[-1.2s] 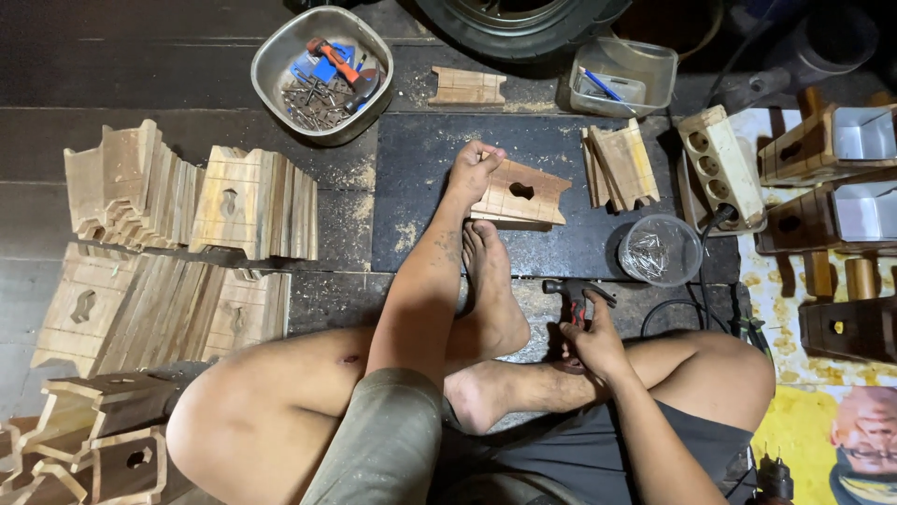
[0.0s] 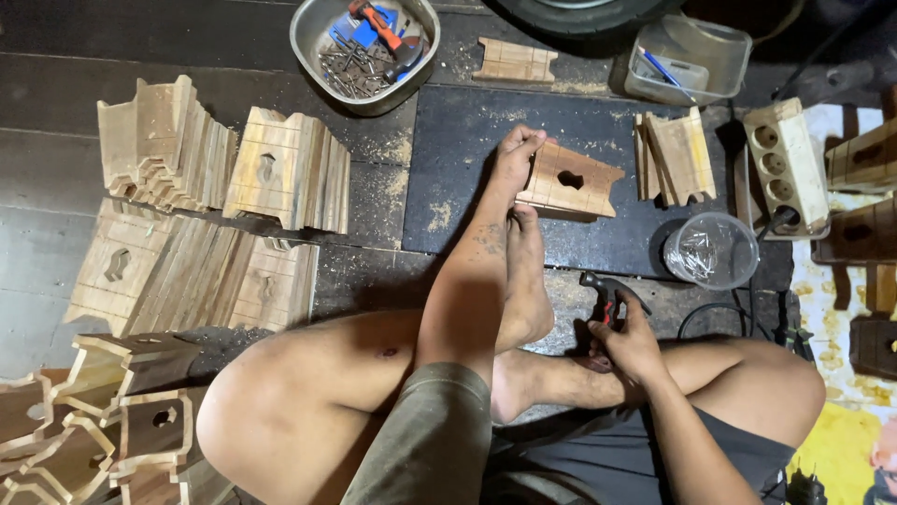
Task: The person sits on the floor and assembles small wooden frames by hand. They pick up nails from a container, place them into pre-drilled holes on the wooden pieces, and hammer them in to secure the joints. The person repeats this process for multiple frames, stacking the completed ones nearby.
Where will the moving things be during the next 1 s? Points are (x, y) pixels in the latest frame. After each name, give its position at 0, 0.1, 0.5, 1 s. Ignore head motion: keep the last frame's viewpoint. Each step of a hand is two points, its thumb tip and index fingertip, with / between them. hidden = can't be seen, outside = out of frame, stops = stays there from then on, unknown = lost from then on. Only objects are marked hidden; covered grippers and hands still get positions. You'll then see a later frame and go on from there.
right hand: (586, 326)/(611, 294) (586, 326)/(611, 294) (591, 326)/(613, 297) (552, 229)/(585, 141)

